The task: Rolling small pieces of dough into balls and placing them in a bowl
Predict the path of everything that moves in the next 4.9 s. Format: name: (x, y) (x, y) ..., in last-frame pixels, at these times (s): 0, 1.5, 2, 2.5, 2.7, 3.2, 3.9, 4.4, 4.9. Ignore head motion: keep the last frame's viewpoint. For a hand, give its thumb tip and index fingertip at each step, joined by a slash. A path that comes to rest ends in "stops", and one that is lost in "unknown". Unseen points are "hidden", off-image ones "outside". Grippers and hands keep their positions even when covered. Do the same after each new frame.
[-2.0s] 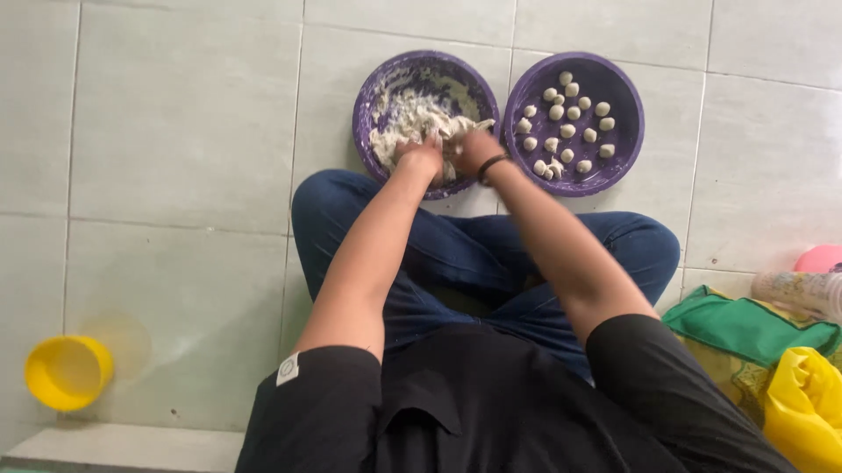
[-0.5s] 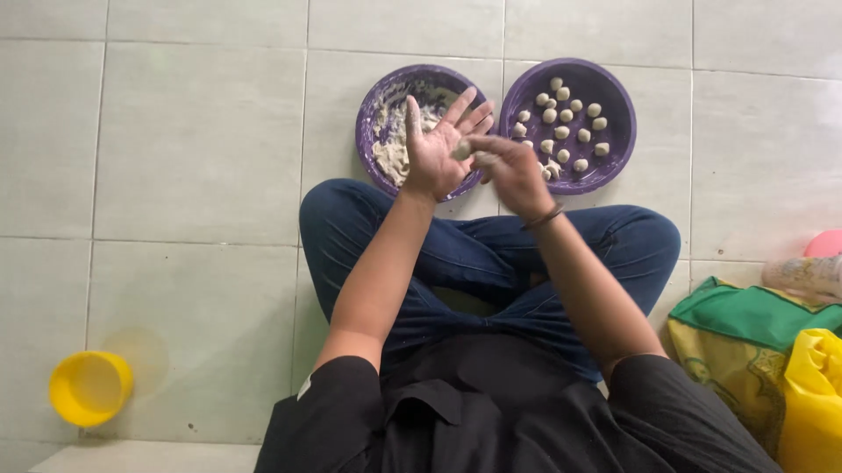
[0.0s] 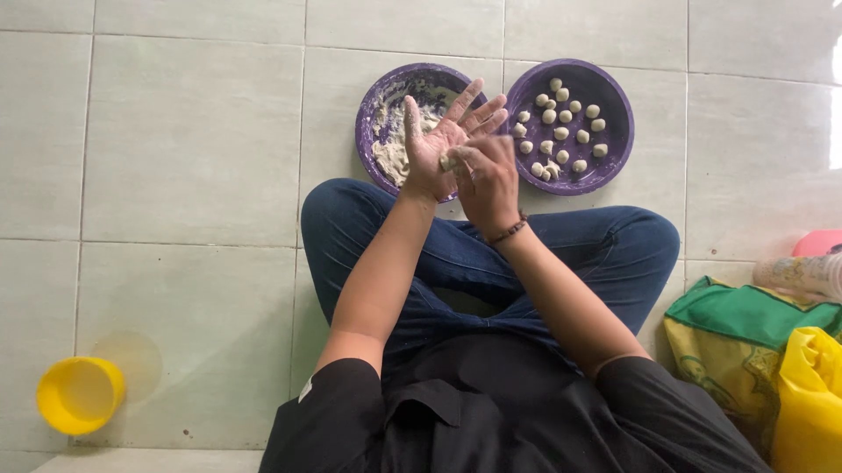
small piece of white dough: (449, 162) (459, 145) (452, 150) hidden hidden hidden hidden hidden (603, 260)
left hand: (406, 99)/(480, 83) (409, 98)/(474, 76) (414, 99)/(478, 83) (421, 147)/(451, 78) (454, 205)/(460, 112) (435, 175)/(501, 72) (578, 312)/(595, 163) (565, 348)/(615, 188) (586, 327)/(579, 156)
right hand: (451, 153)/(451, 154) (464, 143)/(463, 144) (461, 134)/(455, 155) (471, 119)/(472, 100) (466, 164)/(480, 107) (541, 218)/(595, 75) (644, 279)/(688, 148) (607, 306)/(635, 176) (649, 267)/(686, 137)

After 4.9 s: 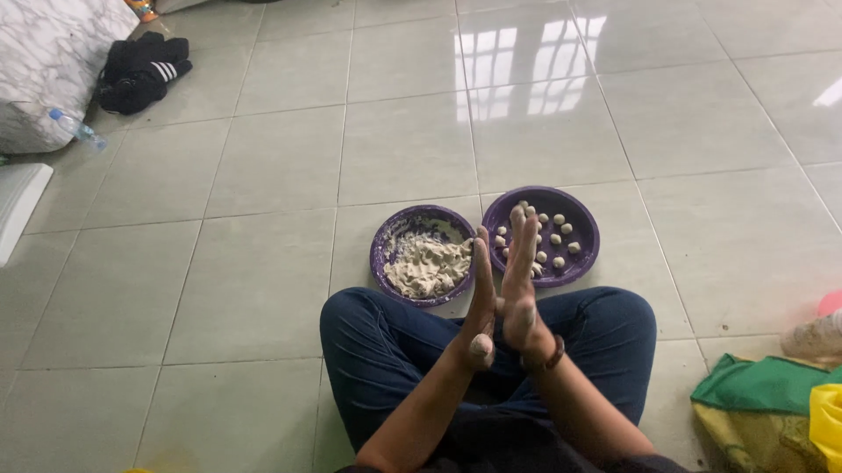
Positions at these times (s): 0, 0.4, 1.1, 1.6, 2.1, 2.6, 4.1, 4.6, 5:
small piece of white dough: (500, 305) (491, 314) (477, 325) (484, 328) (491, 331) (476, 320) hidden hidden hidden
left hand: (486, 351)/(472, 239) (457, 369)/(462, 247) (467, 362)/(448, 233) (494, 372)/(470, 259) (467, 382)/(469, 252) (443, 383)/(442, 246) (473, 368)/(475, 249) (446, 367)/(466, 245) (478, 347)/(480, 253)
right hand: (530, 304)/(534, 217) (509, 304)/(514, 226) (521, 329)/(528, 233) (515, 330)/(517, 234) (523, 314)/(526, 214) (489, 342)/(489, 236) (512, 335)/(523, 229) (480, 353)/(488, 249) (513, 310)/(516, 218)

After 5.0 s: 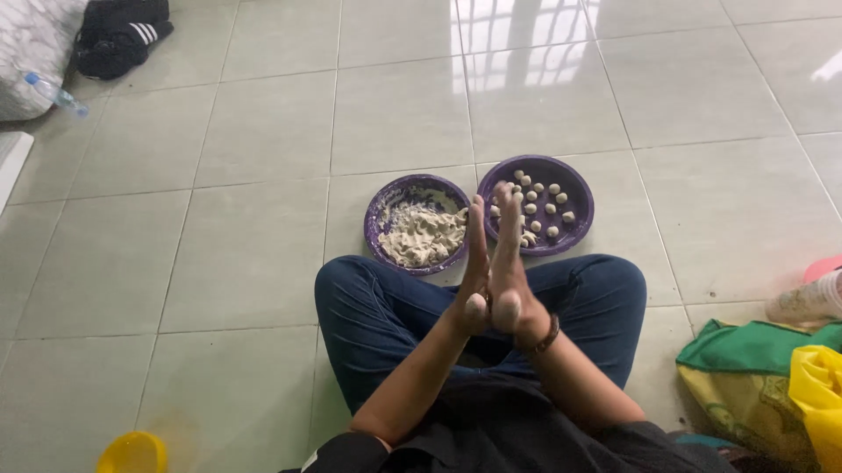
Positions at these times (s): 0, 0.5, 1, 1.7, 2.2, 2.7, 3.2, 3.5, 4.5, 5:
small piece of white dough: hidden hidden hidden hidden (498, 276) (482, 272) (494, 283) (491, 281) (476, 276) (501, 281)
left hand: (471, 298)/(473, 206) (467, 293)/(467, 202) (441, 283)/(451, 196) (460, 281)/(440, 187) (464, 305)/(469, 205) (452, 301)/(450, 190) (471, 303)/(474, 199) (447, 298)/(452, 188) (444, 309)/(447, 192) (463, 318)/(470, 213)
right hand: (505, 263)/(510, 170) (485, 288)/(484, 202) (496, 350)/(491, 239) (484, 342)/(483, 233) (510, 331)/(526, 210) (497, 293)/(494, 198) (507, 348)/(523, 218) (493, 339)/(495, 226) (493, 341)/(489, 221) (517, 311)/(533, 191)

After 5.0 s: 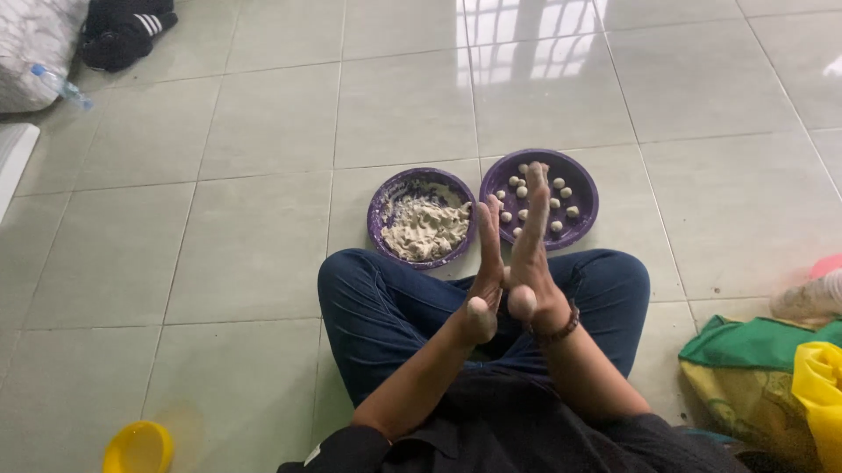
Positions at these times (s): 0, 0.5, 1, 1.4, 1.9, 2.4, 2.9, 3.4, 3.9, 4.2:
small piece of white dough: (507, 276) (505, 276) (504, 277) (502, 277) (484, 282) (502, 269) (492, 281) (512, 277) (485, 279) (494, 274)
left hand: (467, 312)/(478, 208) (477, 281)/(474, 189) (460, 290)/(479, 197) (471, 306)/(486, 205) (460, 269)/(470, 192) (465, 300)/(490, 202) (473, 291)/(477, 183) (485, 293)/(496, 198) (446, 303)/(453, 185) (455, 319)/(467, 200)
right hand: (521, 307)/(542, 187) (503, 318)/(508, 218) (514, 298)/(524, 185) (518, 274)/(535, 184) (507, 336)/(502, 231) (519, 283)/(537, 181) (504, 322)/(514, 222) (536, 308)/(551, 198) (497, 308)/(499, 211) (506, 283)/(516, 187)

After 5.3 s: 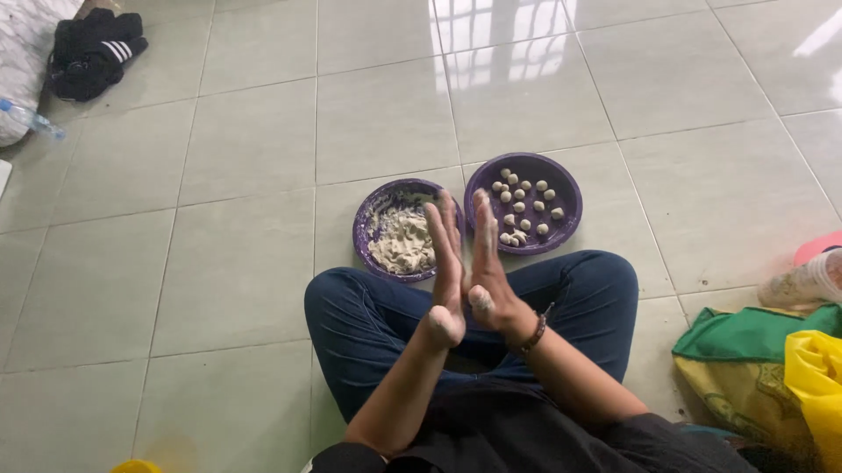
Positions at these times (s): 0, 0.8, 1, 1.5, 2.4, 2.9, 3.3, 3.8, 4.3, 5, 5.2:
small piece of white dough: (467, 284) (467, 300) (485, 292) (482, 294) (477, 297) (467, 314) (484, 310) (482, 311) (481, 313) (501, 306) (483, 290)
left hand: (431, 316)/(430, 198) (447, 324)/(434, 207) (466, 353)/(470, 225) (449, 319)/(431, 205) (447, 353)/(440, 230) (443, 322)/(444, 209) (473, 335)/(465, 220) (445, 318)/(454, 208) (455, 300)/(458, 211) (468, 310)/(474, 215) (447, 314)/(454, 206)
right hand: (477, 300)/(481, 204) (487, 333)/(477, 225) (508, 317)/(518, 196) (477, 355)/(462, 242) (500, 292)/(502, 199) (491, 369)/(482, 245) (520, 337)/(512, 220) (488, 299)/(500, 193) (502, 379)/(500, 250) (517, 345)/(526, 220) (491, 310)/(503, 209)

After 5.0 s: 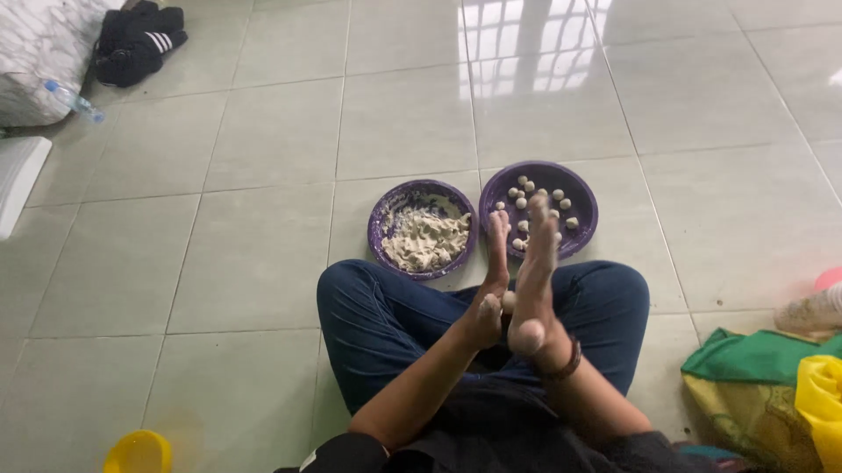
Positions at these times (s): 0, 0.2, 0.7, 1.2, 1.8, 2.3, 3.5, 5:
small piece of white dough: (509, 302) (493, 286) (493, 305) (497, 300) (501, 294) (501, 285) (480, 303) (485, 302)
left hand: (477, 305)/(488, 214) (456, 305)/(470, 204) (471, 289)/(481, 206) (449, 297)/(468, 206) (482, 287)/(486, 212) (466, 311)/(477, 214) (467, 308)/(460, 204) (466, 310)/(473, 203)
right hand: (523, 340)/(540, 219) (500, 306)/(518, 208) (509, 366)/(513, 247) (501, 303)/(520, 201) (529, 342)/(532, 226) (522, 273)/(535, 191) (489, 323)/(504, 239) (496, 351)/(513, 240)

